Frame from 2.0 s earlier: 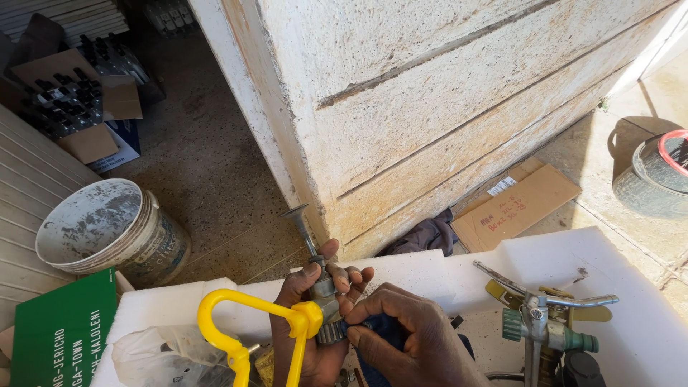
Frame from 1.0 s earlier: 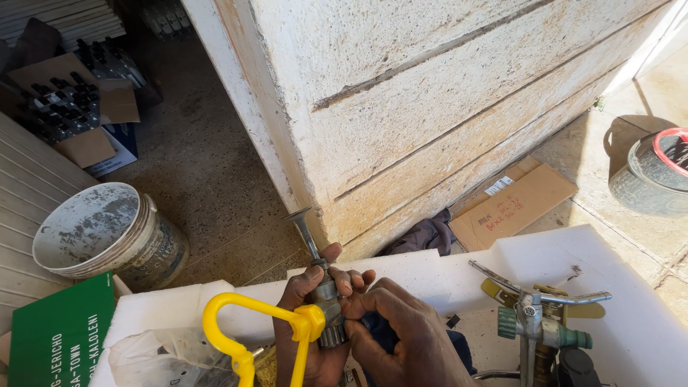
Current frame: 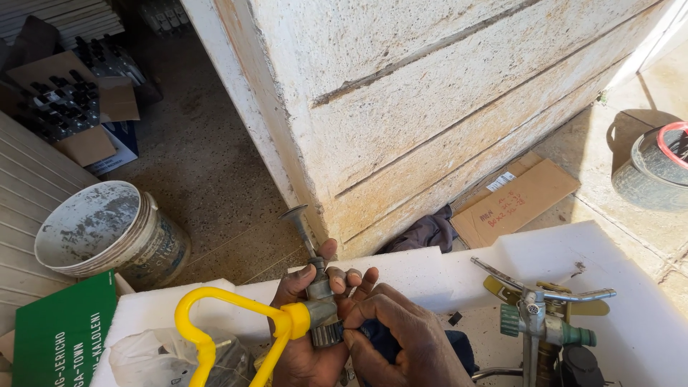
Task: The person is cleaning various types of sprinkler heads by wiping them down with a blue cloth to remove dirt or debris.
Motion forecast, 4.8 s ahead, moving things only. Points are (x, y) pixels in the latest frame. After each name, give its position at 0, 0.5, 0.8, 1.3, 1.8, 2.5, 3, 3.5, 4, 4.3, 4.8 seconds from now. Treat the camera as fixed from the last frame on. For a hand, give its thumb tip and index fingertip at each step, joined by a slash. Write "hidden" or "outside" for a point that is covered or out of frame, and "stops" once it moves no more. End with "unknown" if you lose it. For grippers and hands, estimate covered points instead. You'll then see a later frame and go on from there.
sprinkler with yellow heart-shaped top: (289, 320) (289, 320) (285, 320) (284, 321) (285, 321) (281, 319) (282, 321) (298, 317) (316, 319) stops
blue cloth: (382, 340) (389, 326) (386, 331) (385, 341) (383, 337) (387, 326) (383, 339) (384, 331) (378, 341) (378, 342) (374, 332)
right hand: (345, 329)/(347, 330) (352, 315)/(353, 317) (349, 323)/(350, 322) (347, 332)/(351, 333) (346, 328)/(351, 330) (350, 317)/(347, 318) (348, 329)/(350, 332) (346, 317)/(346, 321) (345, 332)/(346, 330) (346, 332)/(348, 327) (345, 319)/(347, 316)

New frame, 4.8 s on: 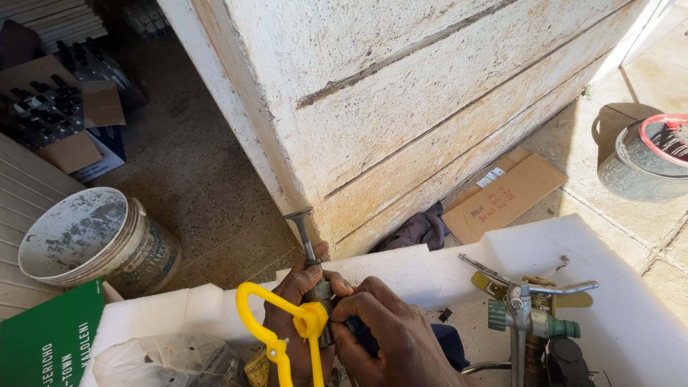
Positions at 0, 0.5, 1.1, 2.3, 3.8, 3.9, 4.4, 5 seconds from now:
sprinkler with yellow heart-shaped top: (305, 320) (293, 319) (302, 319) (291, 319) (306, 280) (314, 267) (329, 252) (333, 289)
blue cloth: (363, 335) (373, 336) (372, 338) (375, 341) (367, 326) (371, 322) (384, 336) (375, 347)
bent metal valve stem with disc head: (303, 234) (300, 235) (305, 235) (308, 236) hidden (270, 261) (271, 250) (279, 238)
left hand: (312, 273)/(324, 248) (307, 273)/(323, 249) (313, 275)/(328, 249) (311, 274)/(333, 251) (294, 267)/(312, 267) (294, 266)/(310, 258) (308, 260)/(307, 237) (291, 259)/(294, 239)
right hand: (334, 323)/(336, 320) (344, 312)/(343, 312) (337, 328)/(338, 325) (339, 328)/(339, 326) (327, 332)/(337, 301) (334, 315)/(340, 301) (346, 295)/(340, 278) (347, 311)/(349, 293)

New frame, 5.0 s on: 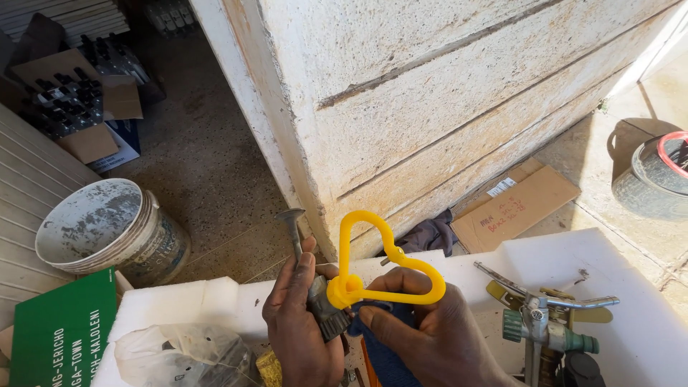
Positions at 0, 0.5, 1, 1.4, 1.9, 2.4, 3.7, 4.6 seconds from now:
sprinkler with yellow heart-shaped top: (346, 289) (351, 301) (357, 308) (360, 310) (355, 314) (338, 304) (350, 314) (320, 286)
blue cloth: (387, 349) (381, 366) (381, 370) (377, 368) (377, 375) (381, 371) (373, 376) (426, 358)
bent metal valve stem with disc head: (296, 235) (308, 232) (314, 236) (320, 234) (321, 236) (323, 225) (328, 236) (311, 229)
left hand: (307, 257)/(310, 238) (318, 261)/(324, 240) (325, 264)/(334, 243) (330, 264)/(338, 242) (327, 267)/(339, 241) (322, 268)/(341, 242) (330, 266)/(346, 245) (310, 264)/(331, 253)
right hand: (361, 312)/(363, 293) (352, 328)/(362, 322) (353, 335)/(366, 317) (353, 333)/(374, 327) (357, 348)/(377, 339) (351, 328)/(358, 324) (350, 337)/(352, 328) (381, 294)/(386, 284)

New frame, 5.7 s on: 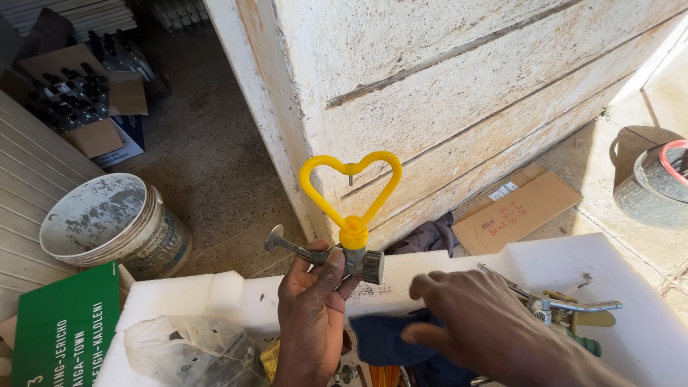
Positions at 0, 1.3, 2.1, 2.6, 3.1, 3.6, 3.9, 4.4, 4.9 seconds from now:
sprinkler with yellow heart-shaped top: (353, 229) (403, 256) (352, 336) (365, 315) (322, 275) (294, 268) (264, 264) (277, 268) (342, 283)
blue cloth: (396, 342) (412, 325) (449, 290) (457, 308) (436, 321) (442, 318) (447, 320) (443, 346) (406, 324)
bent metal valve stem with disc head: (290, 246) (320, 265) (383, 254) (428, 287) (397, 288) (399, 290) (398, 282) hidden hidden
left hand: (336, 256)/(326, 245) (385, 276)/(363, 260) (383, 279)/(407, 258) (365, 268)/(391, 263) (314, 241)/(336, 252) (287, 233)/(312, 274) (258, 233)/(288, 268) (278, 251)/(302, 273) (341, 245)/(365, 289)
right hand: (399, 337)/(414, 303) (422, 269)/(395, 258) (464, 243)/(452, 240) (442, 257)/(444, 253) (419, 277)/(412, 259) (429, 287)/(426, 266) (434, 281)/(434, 272) outside/(385, 383) (392, 334)/(399, 268)

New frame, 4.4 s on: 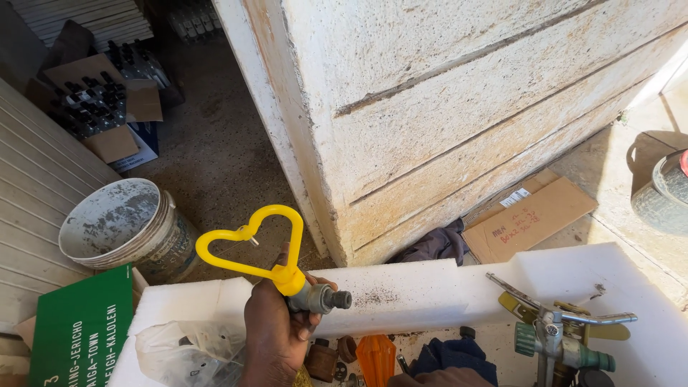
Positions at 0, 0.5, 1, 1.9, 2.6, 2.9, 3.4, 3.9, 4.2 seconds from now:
sprinkler with yellow heart-shaped top: (285, 276) (349, 292) (368, 307) (361, 294) (371, 302) (349, 293) (341, 292) (344, 288) (329, 285)
blue cloth: (451, 358) (415, 335) (426, 348) (428, 309) (416, 344) (431, 342) (405, 351) (408, 345) (412, 351)
left hand: (286, 259)/(309, 281) (348, 254)/(372, 299) (360, 278)/(375, 273) (357, 263)/(374, 297) (362, 266)/(376, 289) (358, 282)/(377, 299) (339, 273)/(368, 287) (349, 283)/(371, 288) (335, 277)/(351, 284)
right hand: outside (399, 345)/(406, 278) (416, 346)/(404, 305) (424, 301)/(425, 272) (401, 334)/(401, 311) (423, 295)/(414, 311) (405, 331)/(389, 312) (398, 341)/(390, 314) (393, 338)/(386, 333)

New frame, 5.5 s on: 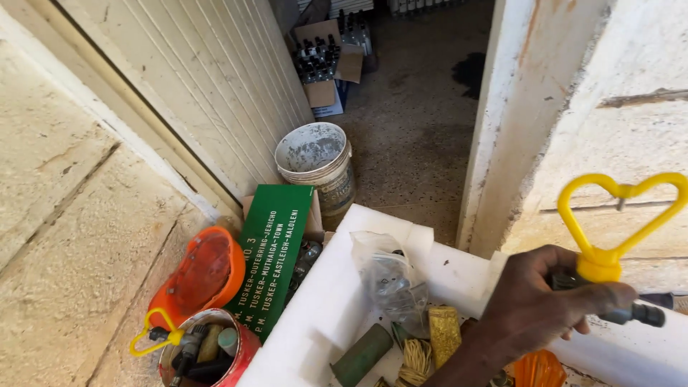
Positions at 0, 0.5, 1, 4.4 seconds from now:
sprinkler with yellow heart-shaped top: (600, 261) (560, 247) (597, 141) hidden
three-arm metal sprinkler with green fittings: outside outside outside (587, 305)
left hand: (626, 290)/(603, 282) (601, 263)/(582, 260) (656, 156)/(620, 153) outside

